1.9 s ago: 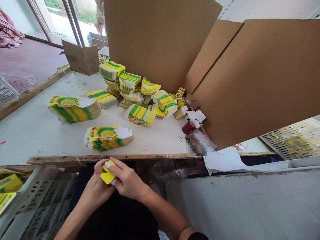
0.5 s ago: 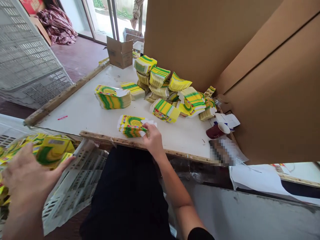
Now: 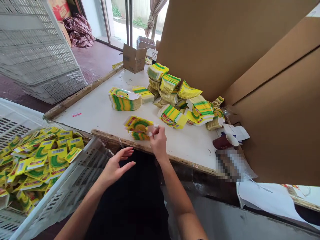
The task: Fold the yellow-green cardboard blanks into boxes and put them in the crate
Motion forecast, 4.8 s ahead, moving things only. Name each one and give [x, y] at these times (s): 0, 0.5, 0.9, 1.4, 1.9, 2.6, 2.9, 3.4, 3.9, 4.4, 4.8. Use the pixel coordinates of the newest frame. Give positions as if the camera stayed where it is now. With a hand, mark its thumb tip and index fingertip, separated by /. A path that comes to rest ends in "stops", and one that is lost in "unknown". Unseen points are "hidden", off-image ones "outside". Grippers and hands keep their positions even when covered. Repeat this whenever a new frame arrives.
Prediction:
yellow-green cardboard box: [139, 125] [112, 144] [112, 142] [112, 142] [121, 147] [124, 149] [119, 151] [120, 150] [129, 147] [139, 159] [144, 163]
left hand: [134, 159]/[131, 147] [128, 137]/[126, 138] [127, 136]/[126, 139] [104, 139]/[117, 131] [117, 150]/[130, 133] [116, 154]/[136, 138] [110, 149]/[127, 140] [104, 153]/[123, 143] [121, 143]/[127, 146] [142, 175]/[143, 151] [145, 176]/[146, 152]
right hand: [150, 134]/[150, 129] [142, 137]/[140, 130] [126, 127]/[118, 121] [135, 141]/[136, 134] [128, 156]/[130, 149] [130, 159]/[137, 146] [124, 164]/[130, 151] [119, 168]/[123, 157] [135, 155]/[133, 157] [146, 158]/[149, 148] [143, 156]/[136, 148]

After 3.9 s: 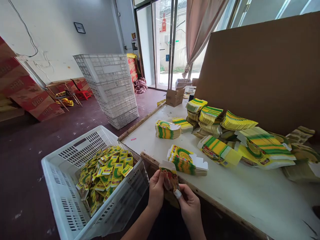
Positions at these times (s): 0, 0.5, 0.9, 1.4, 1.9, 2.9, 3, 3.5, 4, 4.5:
yellow-green cardboard box: [170, 177] [179, 194] [184, 203] [180, 198] [180, 198] hidden hidden hidden hidden hidden
yellow-green cardboard box: hidden hidden hidden hidden [185, 156] [181, 155] [181, 155] [156, 179] [168, 176] [174, 190]
left hand: [164, 170]/[168, 175] [183, 218]/[182, 186] [186, 223]/[187, 189] [181, 210]/[179, 188] [177, 212]/[177, 192] [161, 184]/[160, 173] [167, 188]/[165, 175] [153, 170]/[158, 171] [159, 173]/[164, 168] [175, 208]/[175, 180]
right hand: [175, 188]/[173, 190] [187, 197]/[190, 183] [183, 192]/[175, 181] [184, 199]/[178, 184] [184, 206]/[179, 201] [190, 165]/[188, 158] [189, 166]/[188, 158] [157, 199]/[162, 184] [179, 185]/[174, 185] [182, 191]/[187, 171]

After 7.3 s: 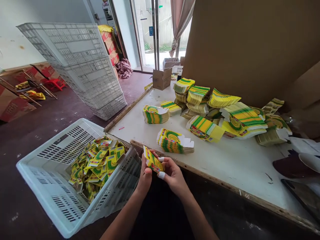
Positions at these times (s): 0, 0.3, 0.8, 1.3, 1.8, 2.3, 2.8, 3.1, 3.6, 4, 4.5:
yellow-green cardboard box: [154, 161] [157, 162] [160, 168] [166, 174] [162, 175] [162, 173] [159, 169] [117, 149] hidden hidden hidden
yellow-green cardboard box: hidden hidden hidden hidden hidden hidden [172, 138] [172, 138] [156, 154] [152, 164] [161, 167]
left hand: [148, 165]/[153, 156] [153, 159]/[153, 160] [162, 180]/[162, 161] [169, 185]/[167, 161] [165, 181]/[163, 164] [161, 182]/[163, 168] [159, 177]/[159, 162] [130, 152]/[113, 142] [154, 163]/[154, 149] [149, 164]/[151, 155] [161, 179]/[158, 152]
right hand: [154, 174]/[157, 162] [164, 169]/[159, 167] [165, 171]/[164, 158] [169, 167]/[159, 160] [163, 177]/[156, 165] [168, 179]/[160, 175] [160, 173]/[160, 156] [176, 145]/[175, 136] [163, 163]/[165, 152] [151, 179]/[154, 164] [170, 170]/[161, 171]

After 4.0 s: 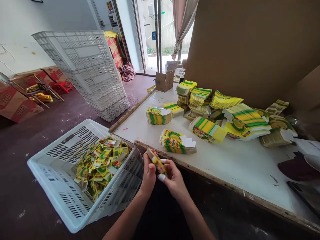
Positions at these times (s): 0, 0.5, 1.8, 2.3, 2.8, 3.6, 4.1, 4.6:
yellow-green cardboard box: [157, 162] [165, 165] [166, 173] [167, 172] [156, 162] hidden hidden hidden
left hand: [153, 162]/[155, 155] [165, 177]/[162, 152] [168, 182]/[168, 167] [165, 182]/[167, 167] [152, 170]/[151, 155] [119, 158]/[119, 152] [115, 168]/[115, 161] [103, 159]/[98, 154]
right hand: [155, 177]/[158, 163] [173, 170]/[165, 170] [165, 178]/[163, 161] [170, 176]/[164, 172] [165, 166]/[169, 150] [180, 145]/[179, 140] [181, 145]/[179, 139] [179, 143]/[181, 136]

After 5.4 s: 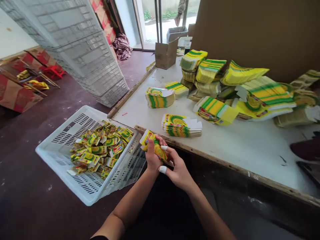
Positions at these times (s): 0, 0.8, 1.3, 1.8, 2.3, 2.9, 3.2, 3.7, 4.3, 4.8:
yellow-green cardboard box: [155, 146] [170, 155] [171, 160] [167, 158] [166, 156] [116, 132] hidden hidden hidden hidden
yellow-green cardboard box: hidden hidden hidden hidden [181, 122] [181, 122] [178, 122] [152, 144] [171, 152] [173, 157]
left hand: [151, 138]/[158, 140] [169, 169]/[169, 143] [175, 167]/[171, 147] [171, 162]/[170, 148] [167, 164]/[167, 150] [128, 140]/[110, 131] [153, 150]/[148, 140] [141, 143]/[151, 134] [158, 164]/[157, 135] [172, 163]/[166, 143]
right hand: [159, 167]/[160, 149] [177, 156]/[170, 157] [176, 152]/[166, 144] [170, 161]/[164, 146] [172, 160]/[167, 156] [182, 128]/[180, 118] [180, 131]/[179, 120] [150, 161]/[151, 147] [175, 152]/[167, 155] [168, 153]/[161, 141]

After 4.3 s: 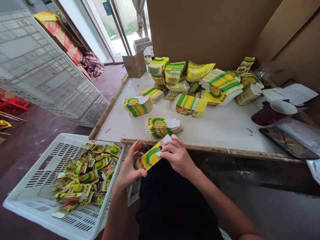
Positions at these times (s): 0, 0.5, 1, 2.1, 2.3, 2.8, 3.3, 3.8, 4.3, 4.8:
yellow-green cardboard box: [153, 155] [157, 159] [159, 164] [147, 157] [99, 156] hidden hidden hidden hidden hidden
yellow-green cardboard box: hidden hidden hidden [159, 123] [159, 123] [149, 136] [140, 154] [152, 158] [156, 156] [159, 165]
left hand: [147, 171]/[142, 142] [163, 164]/[152, 148] [162, 170]/[159, 159] [146, 163]/[141, 150] [116, 158]/[94, 153] [146, 155]/[144, 144] [137, 158]/[142, 149] [154, 171]/[148, 147] [160, 163]/[151, 146] [160, 168]/[158, 157]
right hand: [162, 153]/[155, 159] [156, 157]/[146, 147] [155, 163]/[148, 150] [153, 164]/[147, 148] [162, 133]/[158, 124] [157, 144]/[153, 133] [149, 162]/[146, 157] [159, 158]/[151, 162] [160, 148]/[164, 132] [156, 158]/[145, 154]

